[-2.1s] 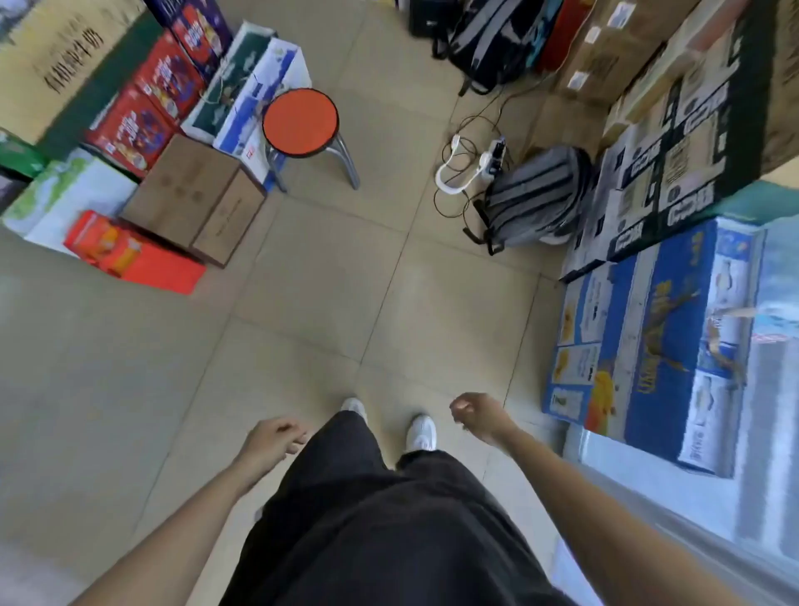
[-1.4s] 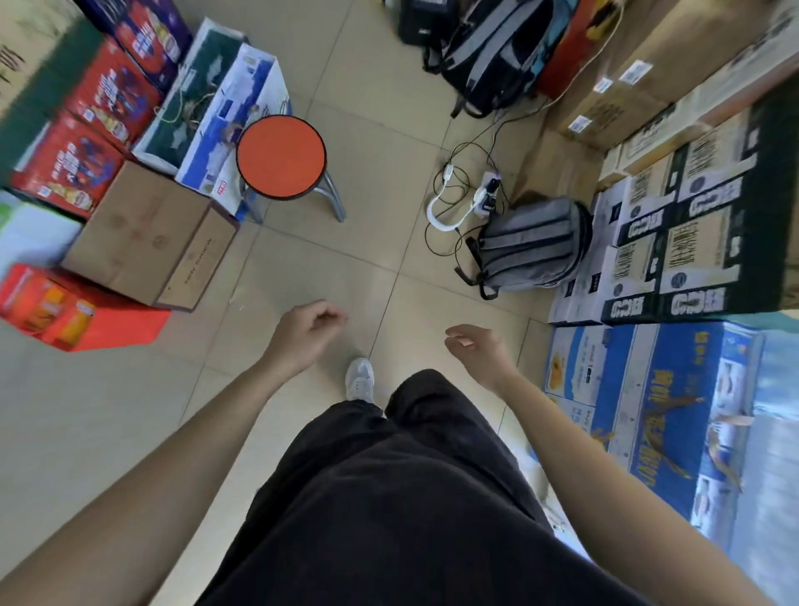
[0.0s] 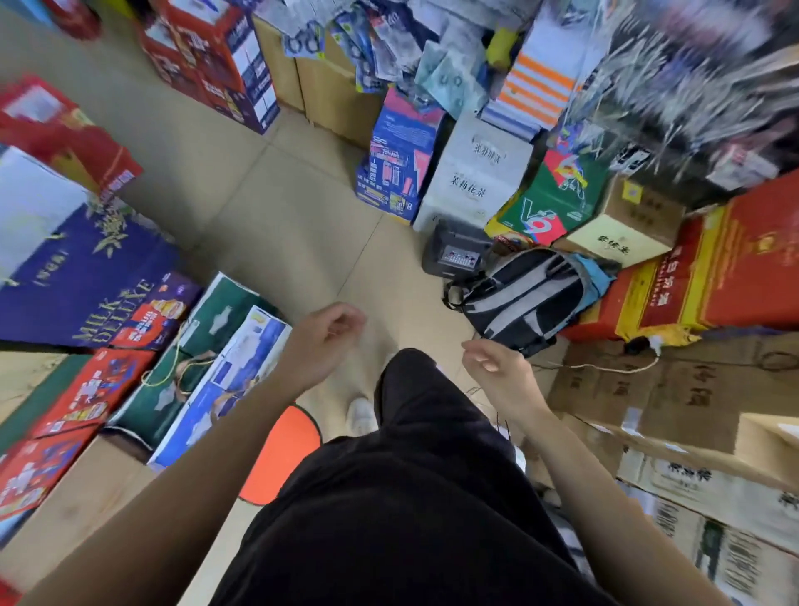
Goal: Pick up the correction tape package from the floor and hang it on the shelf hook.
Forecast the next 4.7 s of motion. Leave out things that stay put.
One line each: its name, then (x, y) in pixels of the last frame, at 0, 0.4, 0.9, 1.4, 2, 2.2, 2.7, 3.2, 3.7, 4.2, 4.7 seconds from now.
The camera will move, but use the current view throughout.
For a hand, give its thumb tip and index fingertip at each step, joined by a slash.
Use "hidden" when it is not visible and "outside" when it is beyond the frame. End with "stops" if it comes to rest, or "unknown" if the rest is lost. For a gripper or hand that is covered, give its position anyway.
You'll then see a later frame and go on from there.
blue correction tape value pack: (303, 41) (303, 41) (303, 41) (303, 41) (303, 41) (303, 41) (303, 41) (308, 43) (309, 40) outside outside
blue correction tape value pack: (356, 40) (356, 40) (356, 40) (356, 40) (356, 40) (356, 40) (356, 41) (360, 6) (347, 14) outside outside
left hand: (364, 329)/(368, 326) (323, 164)/(331, 156) (226, 43)/(227, 37) outside outside outside (286, 38)/(300, 21) (296, 41)/(283, 39) (298, 38)/(293, 38) outside outside
right hand: (469, 358)/(461, 349) (424, 187)/(418, 183) outside outside outside (346, 10)/(355, 14) (345, 38)/(365, 19) outside outside outside outside

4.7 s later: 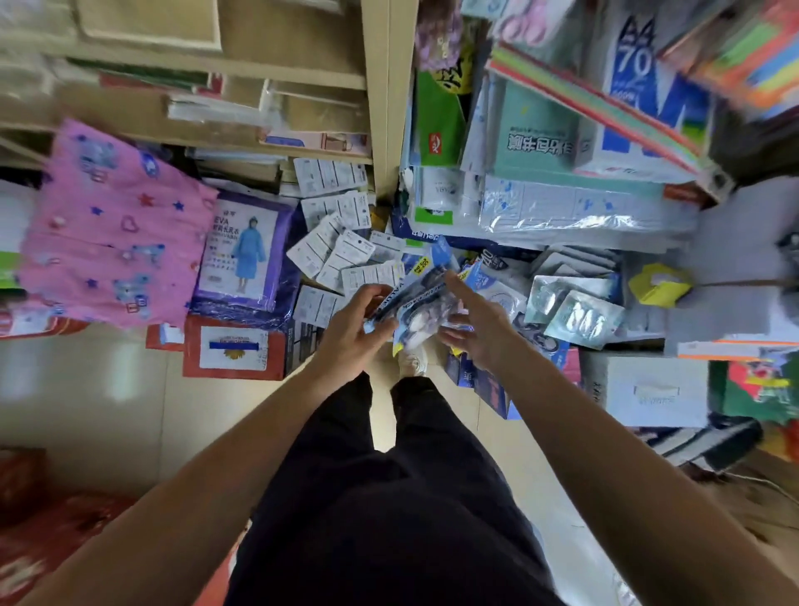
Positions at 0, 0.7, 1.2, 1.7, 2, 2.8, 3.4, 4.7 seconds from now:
blue correction tape value pack: (406, 287) (351, 227) (382, 165) outside hidden hidden hidden hidden
blue correction tape value pack: (431, 312) (369, 293) (420, 252) (702, 108) hidden hidden hidden hidden
left hand: (401, 316)/(389, 298) (324, 274)/(320, 256) (350, 238)/(350, 223) outside unknown
right hand: (444, 279)/(446, 306) (424, 305)/(437, 283) (468, 280)/(474, 280) outside/(785, 105) unknown

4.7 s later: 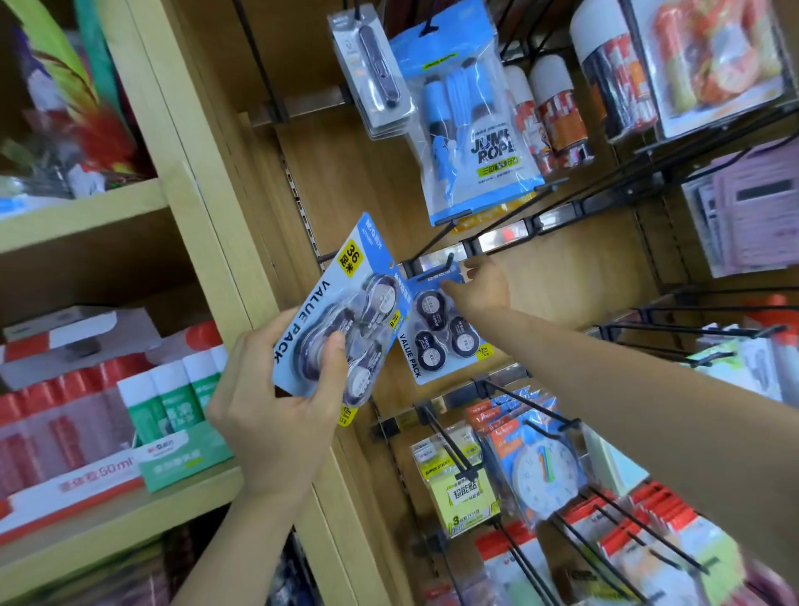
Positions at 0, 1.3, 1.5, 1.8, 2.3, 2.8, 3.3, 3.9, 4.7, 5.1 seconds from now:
blue correction tape value pack: (346, 320) (463, 328) (462, 322) (458, 313) (464, 316) (434, 318) (427, 320) (436, 334) stops
blue correction tape value pack: (442, 325) (405, 357) (405, 357) (405, 357) (405, 357) (405, 357) hidden hidden hidden hidden
left hand: (323, 330)/(292, 318) (308, 372)/(287, 311) (306, 373)/(288, 314) (307, 373)/(288, 317) (305, 374)/(288, 319) (304, 375)/(289, 319) (310, 376)/(288, 316) outside outside unknown
right hand: (444, 280)/(460, 271) (485, 311)/(493, 286) (489, 305)/(494, 279) (484, 302)/(490, 285) (460, 328)/(488, 270) (401, 372)/(414, 302) (396, 367)/(401, 323) (517, 578)/(494, 535) outside unknown

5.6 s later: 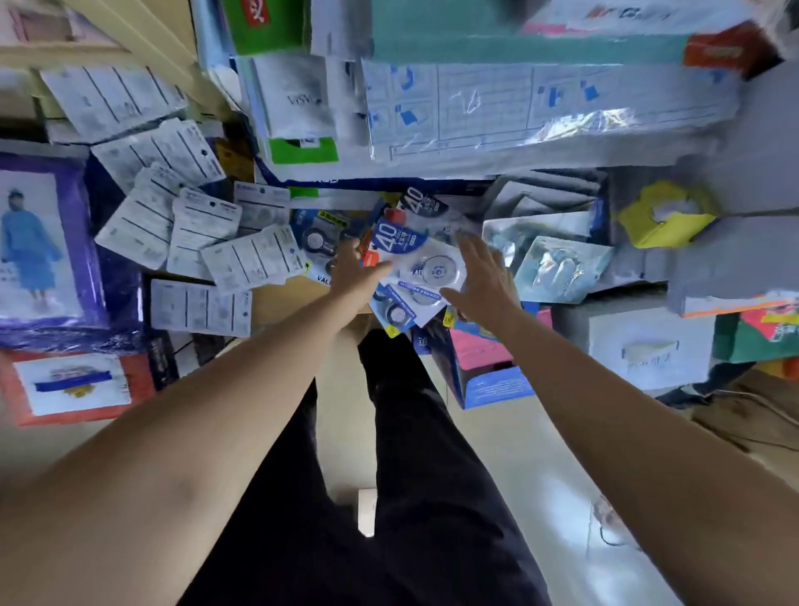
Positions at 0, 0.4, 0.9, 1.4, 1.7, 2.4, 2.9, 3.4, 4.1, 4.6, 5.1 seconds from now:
white and purple correction tape pack: (416, 260) (408, 271) (330, 280) (310, 280) (305, 283) hidden hidden hidden hidden hidden hidden
white and black correction tape pack: (431, 212) (431, 212) (419, 225) (403, 231) (383, 260) hidden hidden hidden hidden hidden hidden
left hand: (397, 260)/(369, 247) (373, 274)/(367, 279) (288, 285)/(286, 287) (276, 284)/(278, 289) (271, 282)/(266, 287) unknown
right hand: (444, 292)/(460, 232) (437, 296)/(446, 243) (427, 259)/(447, 212) (408, 267)/(419, 199) (387, 306)/(419, 237) unknown

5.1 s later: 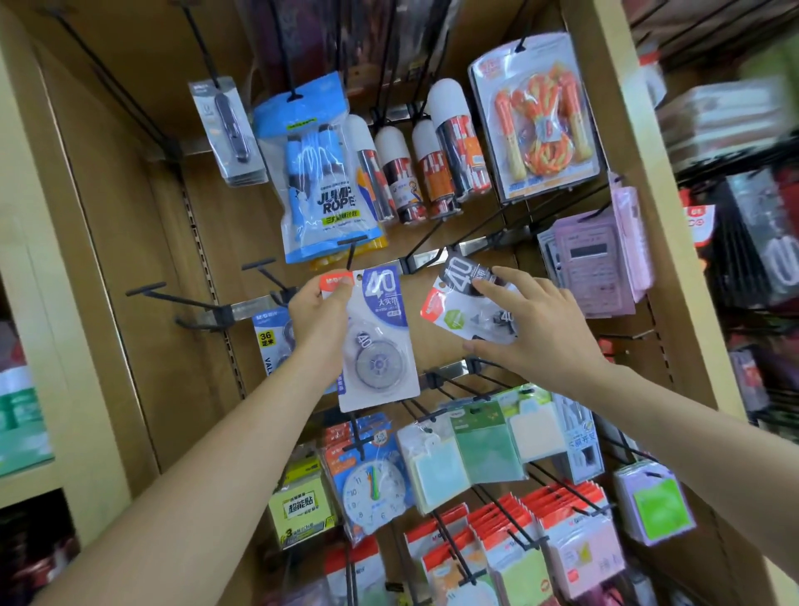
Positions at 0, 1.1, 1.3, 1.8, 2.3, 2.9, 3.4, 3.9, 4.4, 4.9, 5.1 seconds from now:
white and purple correction tape pack: (372, 337) (382, 326) (378, 329) (364, 330) (374, 323) (381, 324) (376, 331) (377, 328) (369, 324) (348, 340) (348, 340)
white and black correction tape pack: (469, 304) (469, 357) (465, 354) (472, 341) (470, 344) (472, 346) (471, 347) (470, 348) (467, 339) (390, 299) (374, 294)
left hand: (345, 278)/(347, 275) (346, 266)/(353, 260) (354, 263)/(357, 255) (356, 265)/(357, 258) (352, 261)/(351, 256) (350, 273)/(344, 258) (352, 288)/(344, 274) (386, 331)/(370, 296) (385, 357)/(381, 327) (359, 443)/(360, 427) (363, 454)/(364, 428)
right hand: (465, 342)/(478, 280) (466, 380)/(469, 350) (467, 377)/(470, 345) (467, 363)/(476, 333) (465, 364)/(476, 335) (464, 365)/(477, 335) (464, 367)/(477, 335) (465, 368)/(480, 336) (465, 363)/(478, 329) (391, 330)/(411, 287) (373, 323)/(393, 276)

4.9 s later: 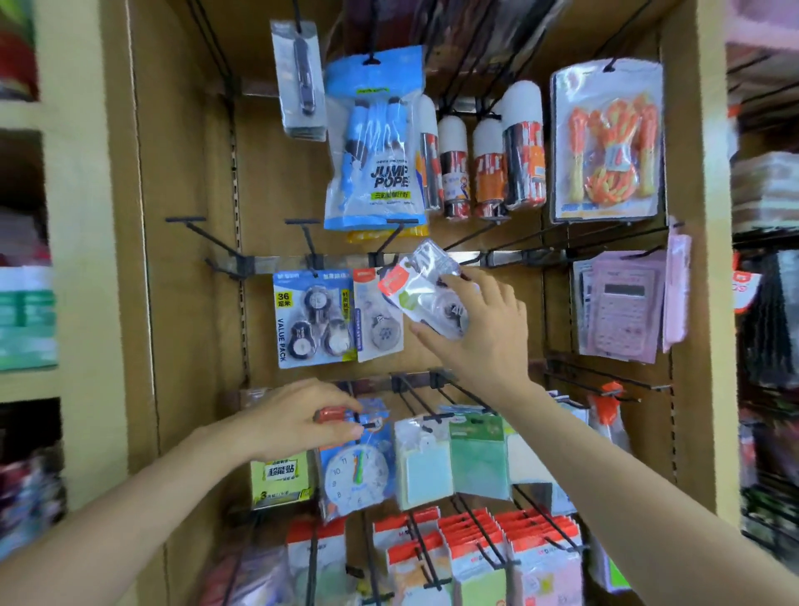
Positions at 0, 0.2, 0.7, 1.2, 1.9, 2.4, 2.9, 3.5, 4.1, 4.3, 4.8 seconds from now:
white and black correction tape pack: (428, 290) (413, 281) (407, 300) (406, 292) (394, 301) (379, 313) (371, 314) (370, 373) hidden hidden hidden
left hand: (366, 427)/(362, 409) (363, 438)/(365, 412) (357, 444)/(367, 414) (353, 443)/(365, 412) (351, 446)/(362, 419) (357, 442)/(366, 408) (353, 443)/(363, 410) outside unknown
right hand: (419, 321)/(447, 282) (402, 310)/(432, 267) (384, 321)/(409, 257) (383, 311)/(392, 265) (378, 320)/(389, 271) (366, 338)/(373, 286) (363, 351)/(364, 304) outside outside outside outside

